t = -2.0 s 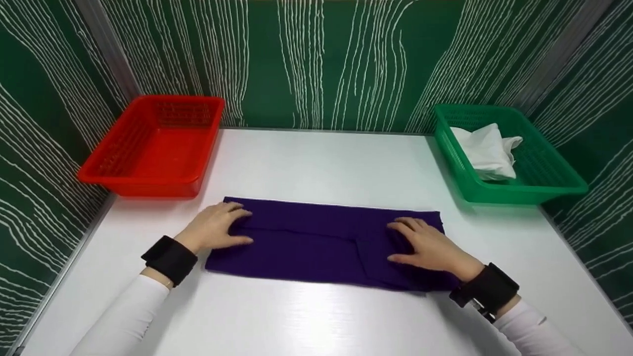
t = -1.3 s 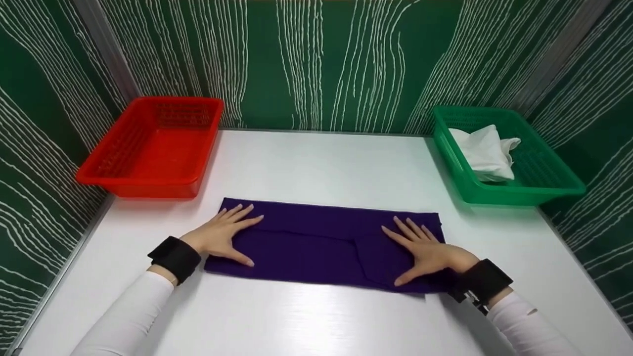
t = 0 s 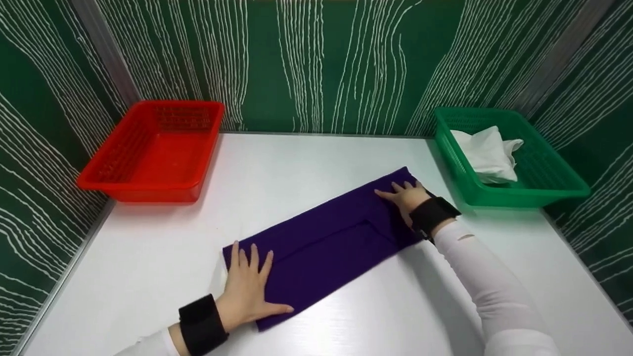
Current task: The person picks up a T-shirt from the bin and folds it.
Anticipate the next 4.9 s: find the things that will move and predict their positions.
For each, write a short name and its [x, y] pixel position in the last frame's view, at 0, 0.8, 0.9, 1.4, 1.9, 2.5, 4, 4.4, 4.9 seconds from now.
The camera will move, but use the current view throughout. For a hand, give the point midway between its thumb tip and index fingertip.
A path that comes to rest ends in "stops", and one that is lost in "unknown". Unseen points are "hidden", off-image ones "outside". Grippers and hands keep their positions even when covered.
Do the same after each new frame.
purple T-shirt: [329, 244] [333, 241] [333, 242] [338, 240] [343, 236] [338, 234] hidden [337, 232] [337, 232]
left hand: [294, 279] [306, 282] [307, 278] [313, 272] [338, 277] [353, 283] unknown
right hand: [406, 205] [386, 194] [381, 193] [371, 189] [352, 180] [329, 180] unknown

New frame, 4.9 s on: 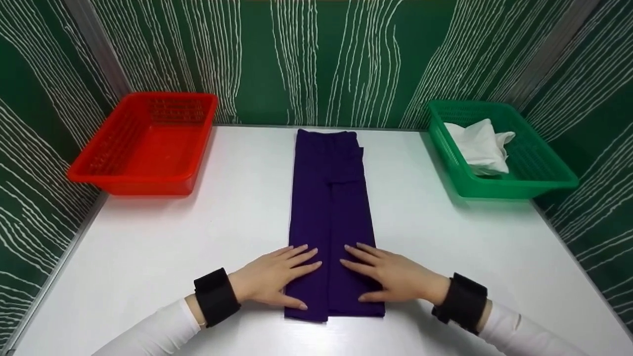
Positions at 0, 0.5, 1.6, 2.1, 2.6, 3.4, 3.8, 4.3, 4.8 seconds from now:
purple T-shirt: [331, 223] [331, 223] [332, 224] [330, 224] [330, 228] [330, 188] stops
left hand: [327, 284] [324, 289] [318, 284] [313, 294] [311, 298] [314, 182] [311, 179] [323, 218] [323, 223]
right hand: [362, 278] [365, 291] [377, 292] [374, 298] [374, 300] [370, 181] [369, 179] [361, 216] [360, 224]

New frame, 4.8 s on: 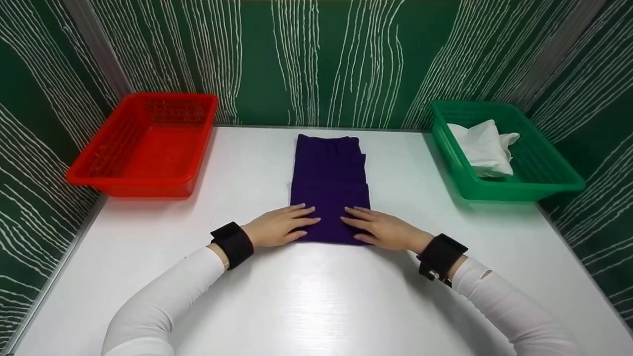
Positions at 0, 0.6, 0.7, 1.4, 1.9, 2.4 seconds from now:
purple T-shirt: [330, 190] [330, 190] [330, 190] [330, 190] [328, 195] [328, 213]
left hand: [325, 226] [323, 232] [323, 234] [318, 230] [315, 231] [311, 250]
right hand: [362, 227] [362, 237] [364, 237] [369, 234] [366, 238] [370, 254]

